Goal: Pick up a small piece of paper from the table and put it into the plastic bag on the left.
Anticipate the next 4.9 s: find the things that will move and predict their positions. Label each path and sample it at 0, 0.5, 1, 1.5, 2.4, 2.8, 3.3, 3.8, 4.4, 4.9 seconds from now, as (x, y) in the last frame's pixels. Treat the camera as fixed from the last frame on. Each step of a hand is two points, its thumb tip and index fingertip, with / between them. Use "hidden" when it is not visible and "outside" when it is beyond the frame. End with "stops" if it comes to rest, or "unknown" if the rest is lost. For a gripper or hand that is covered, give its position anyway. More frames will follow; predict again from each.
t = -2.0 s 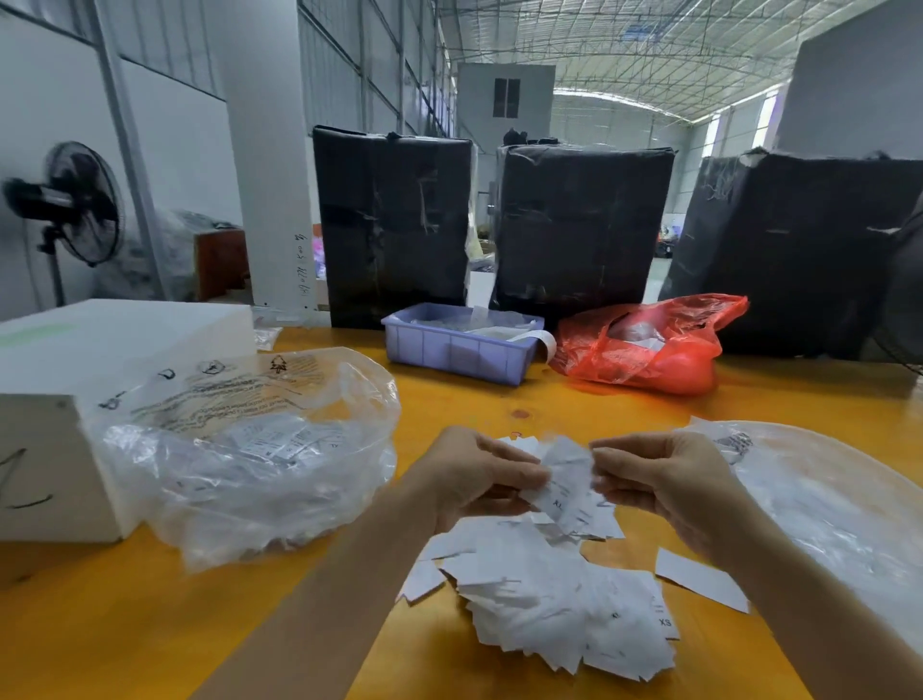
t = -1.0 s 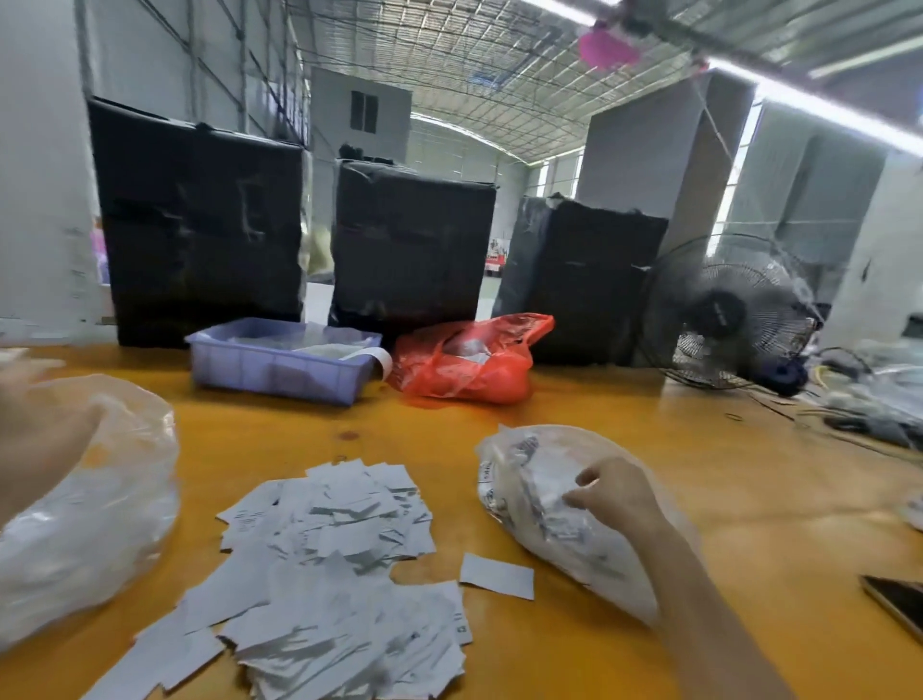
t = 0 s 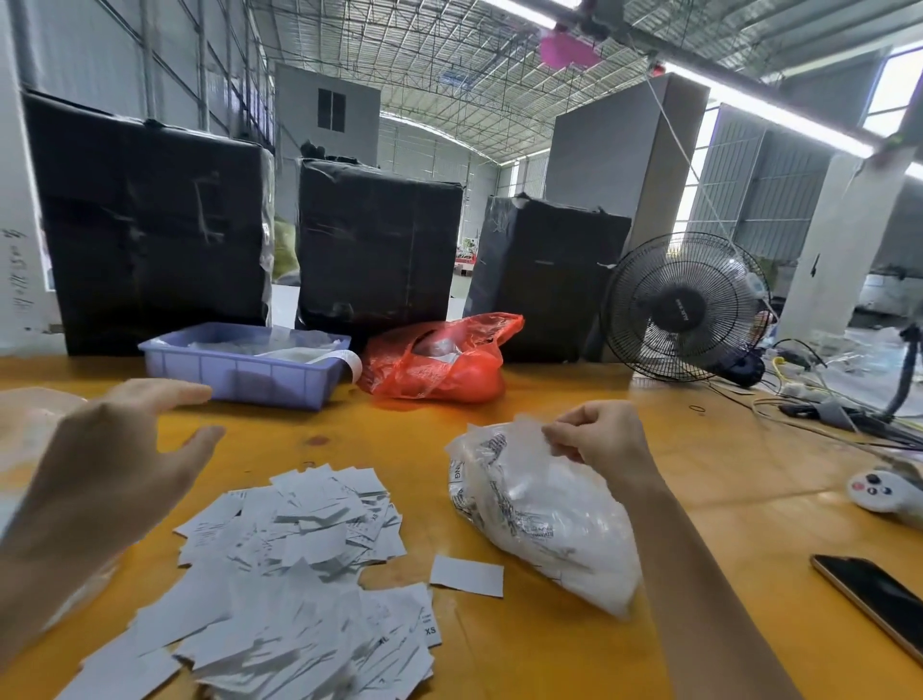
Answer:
small clear plastic sleeve: (529, 445) (357, 488) (341, 495) (333, 494) (332, 495) (265, 472) (271, 485) (305, 486) (305, 480) (313, 472)
white printed paper label: hidden hidden hidden hidden hidden hidden (334, 518) (347, 467) (379, 421) (369, 420)
left hand: (214, 430)/(201, 387) (371, 472)/(366, 467) (348, 484)/(357, 495) (366, 499)/(360, 507) (350, 484)/(351, 495) (278, 461)/(281, 463) (295, 477)/(275, 485) (301, 470)/(304, 483) (324, 474)/(319, 474) (342, 476)/(332, 480)
right hand: (543, 428)/(550, 434) (382, 468)/(384, 465) (584, 455)/(573, 460) (520, 418)/(529, 418) (575, 484)/(565, 483) (448, 422)/(437, 422) (368, 518)/(337, 519) (358, 451)/(350, 462) (382, 428)/(401, 386) (351, 433)/(365, 389)

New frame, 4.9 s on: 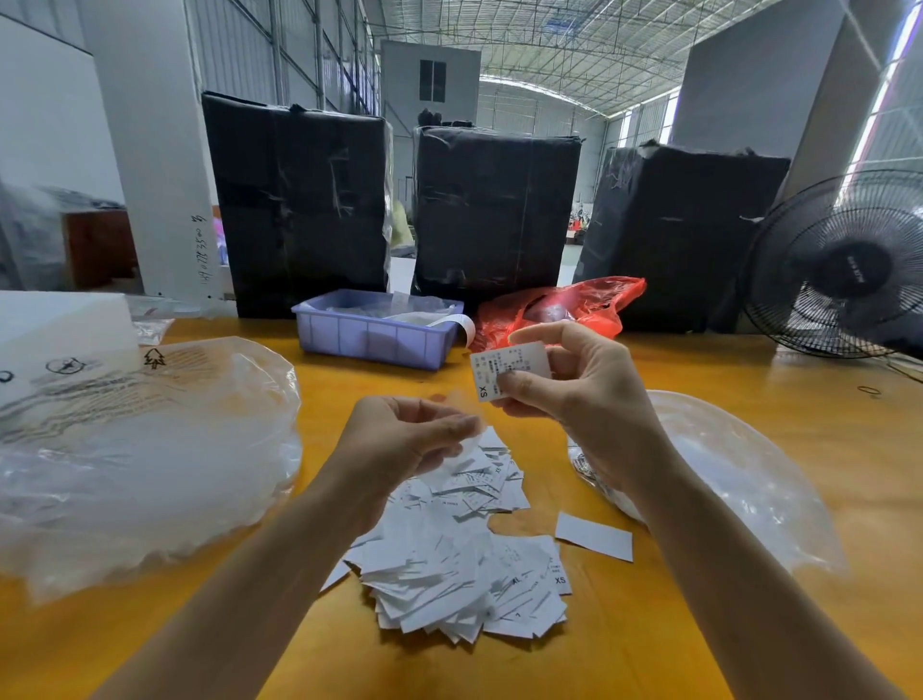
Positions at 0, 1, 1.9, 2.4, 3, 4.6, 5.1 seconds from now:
small clear plastic sleeve: (457, 417) (464, 408) (472, 431) (469, 433) (448, 435) hidden hidden
white printed paper label: (511, 371) (519, 369) (510, 382) (504, 398) (478, 430) (141, 413) hidden
left hand: (486, 423)/(472, 426) (478, 408)/(481, 414) (494, 423)/(498, 428) (483, 423)/(488, 427) (466, 392)/(472, 424) (142, 416)/(111, 424) (194, 372)/(167, 362)
right hand: (494, 382)/(507, 341) (495, 375)/(508, 344) (489, 389)/(499, 364) (485, 413)/(494, 385) (490, 404)/(481, 405) (605, 385)/(602, 379) (670, 479)/(681, 487)

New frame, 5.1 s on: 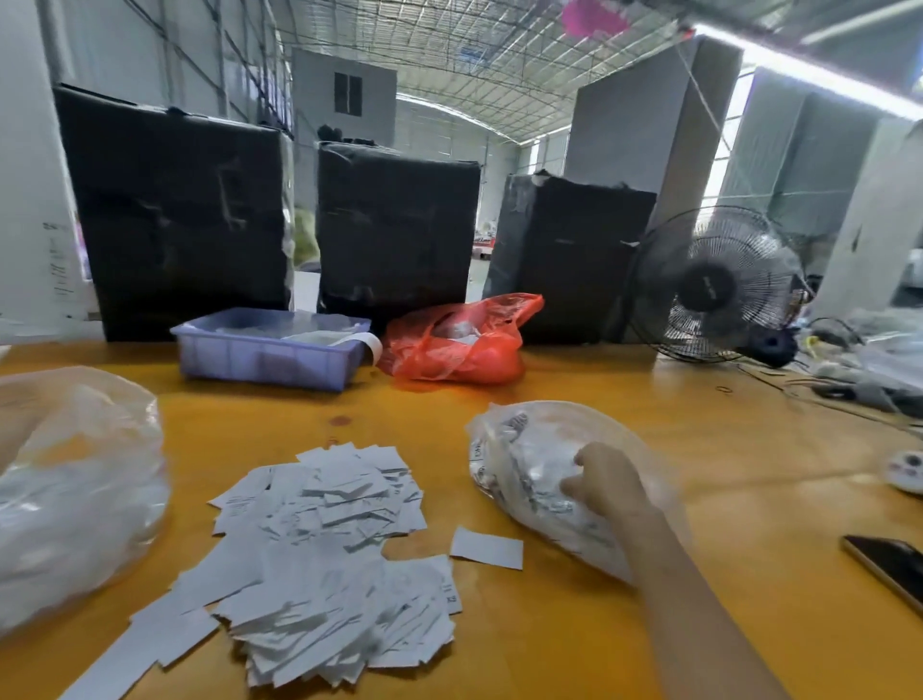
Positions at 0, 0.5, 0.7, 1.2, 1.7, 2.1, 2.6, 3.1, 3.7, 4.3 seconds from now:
small clear plastic sleeve: hidden hidden hidden (369, 489) (367, 458) (352, 476) (273, 460) (277, 459) (296, 463) (307, 475)
left hand: (29, 409)/outside (236, 413)/(212, 365) (276, 437)/(260, 390) (395, 451)/(400, 460) (374, 491)/(372, 488) (361, 477)/(366, 467) (291, 441)/(272, 446) (296, 438)/(273, 444) (312, 451)/(290, 455) (322, 466)/(300, 467)
right hand: (559, 485)/(568, 491) (585, 457)/(604, 461) (576, 460)/(592, 480) (375, 466)/(376, 477) (366, 434)/(371, 448) (344, 451)/(350, 465) (386, 473)/(385, 480) (351, 480)/(365, 501) (346, 500)/(359, 497) (358, 533)/(367, 549)

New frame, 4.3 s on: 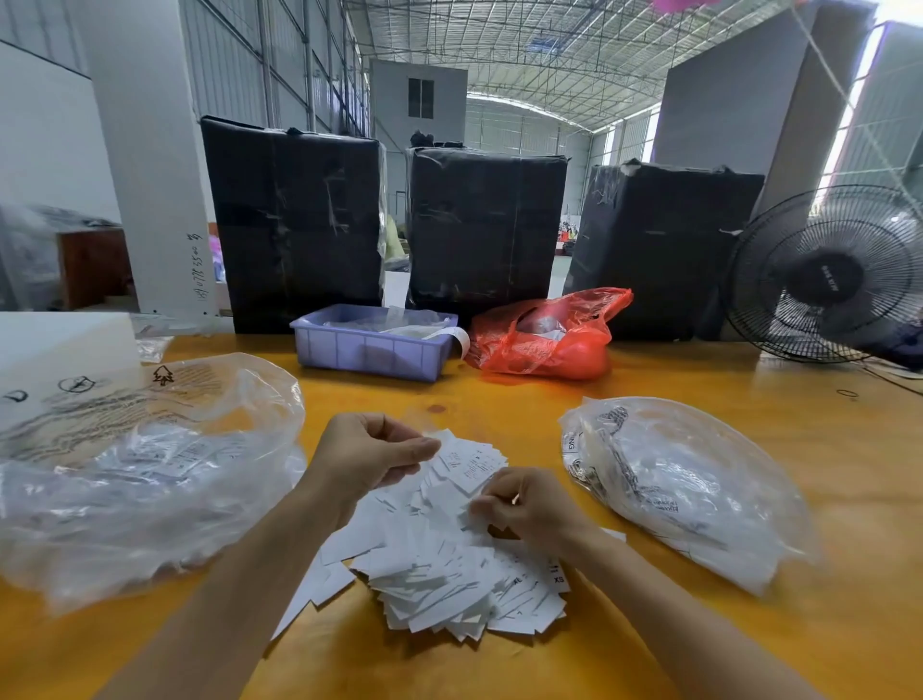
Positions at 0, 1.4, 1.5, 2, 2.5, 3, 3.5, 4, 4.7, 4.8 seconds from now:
small clear plastic sleeve: (428, 452) (462, 451) (469, 450) (450, 459) (447, 459) (445, 460) (441, 463) (451, 462) (460, 468) (460, 469)
white printed paper label: hidden (523, 449) (520, 444) (482, 524) (495, 529) (479, 519) (495, 482) (507, 421) (494, 412) (493, 410)
left hand: (441, 445)/(421, 444) (475, 450)/(467, 451) (485, 455)/(473, 455) (462, 452)/(448, 453) (461, 455)/(447, 454) (460, 455)/(446, 454) (456, 457)/(442, 454) (462, 451)/(457, 459) (479, 463)/(470, 466) (480, 463)/(469, 466)
right hand: (467, 510)/(477, 525) (527, 438)/(511, 437) (518, 432)/(513, 434) (488, 497)/(483, 499) (482, 525)/(483, 511) (459, 537)/(483, 508) (506, 468)/(515, 497) (505, 428)/(500, 422) (482, 421)/(485, 411) (481, 420)/(484, 410)

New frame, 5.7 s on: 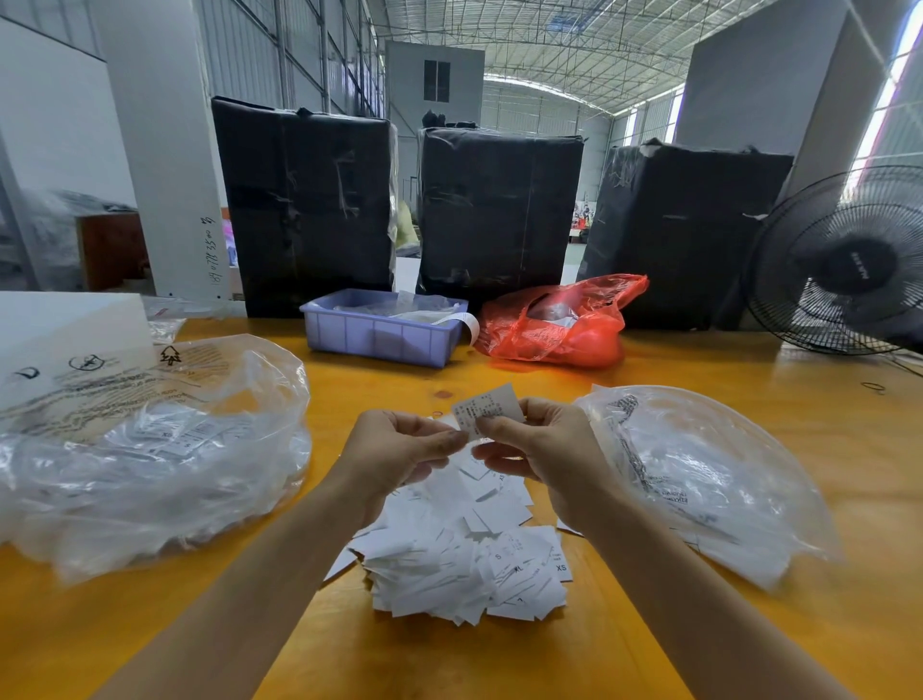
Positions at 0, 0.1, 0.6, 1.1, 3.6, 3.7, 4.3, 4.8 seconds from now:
white printed paper label: (487, 411) (488, 413) (487, 436) (484, 432) hidden hidden hidden hidden
small clear plastic sleeve: hidden hidden hidden hidden hidden hidden (516, 389) (431, 416)
left hand: (471, 437)/(458, 437) (470, 435)/(459, 436) (453, 400)/(458, 427) (450, 403)/(456, 438) unknown
right hand: (476, 421)/(476, 413) (472, 423)/(474, 419) (472, 450)/(471, 445) (472, 448)/(473, 441) (693, 459)/(696, 474) (690, 460)/(696, 476) (515, 398)/(501, 407) (473, 504)/(487, 480)

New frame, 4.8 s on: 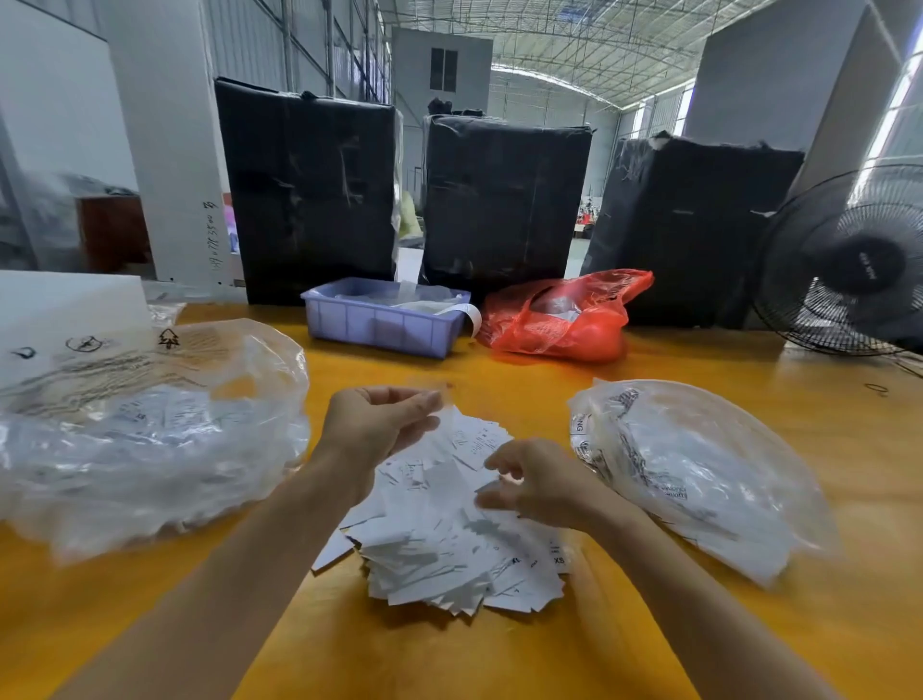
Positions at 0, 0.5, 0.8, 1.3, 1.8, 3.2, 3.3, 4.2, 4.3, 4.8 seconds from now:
small clear plastic sleeve: (433, 406) (437, 417) (451, 420) (469, 429) (474, 433) (476, 438) (472, 429) (469, 434) (469, 436) (470, 426)
white printed paper label: hidden (526, 443) (514, 413) (510, 395) (507, 397) (502, 412) (513, 409) (500, 431) (500, 422) (516, 398)
left hand: (444, 397)/(434, 397) (448, 409)/(438, 407) (461, 408)/(455, 421) (488, 428)/(479, 430) (496, 433)/(485, 431) (491, 427)/(485, 421) (482, 418)/(479, 415) (486, 409)/(482, 413) (489, 410)/(487, 414) (478, 402)/(485, 416)
right hand: (473, 495)/(487, 472) (535, 426)/(531, 440) (517, 410)/(509, 405) (503, 396)/(513, 388) (500, 395)/(511, 390) (488, 418)/(497, 417) (498, 410)/(507, 412) (485, 441)/(495, 425) (484, 429)/(497, 417) (500, 401)/(513, 397)

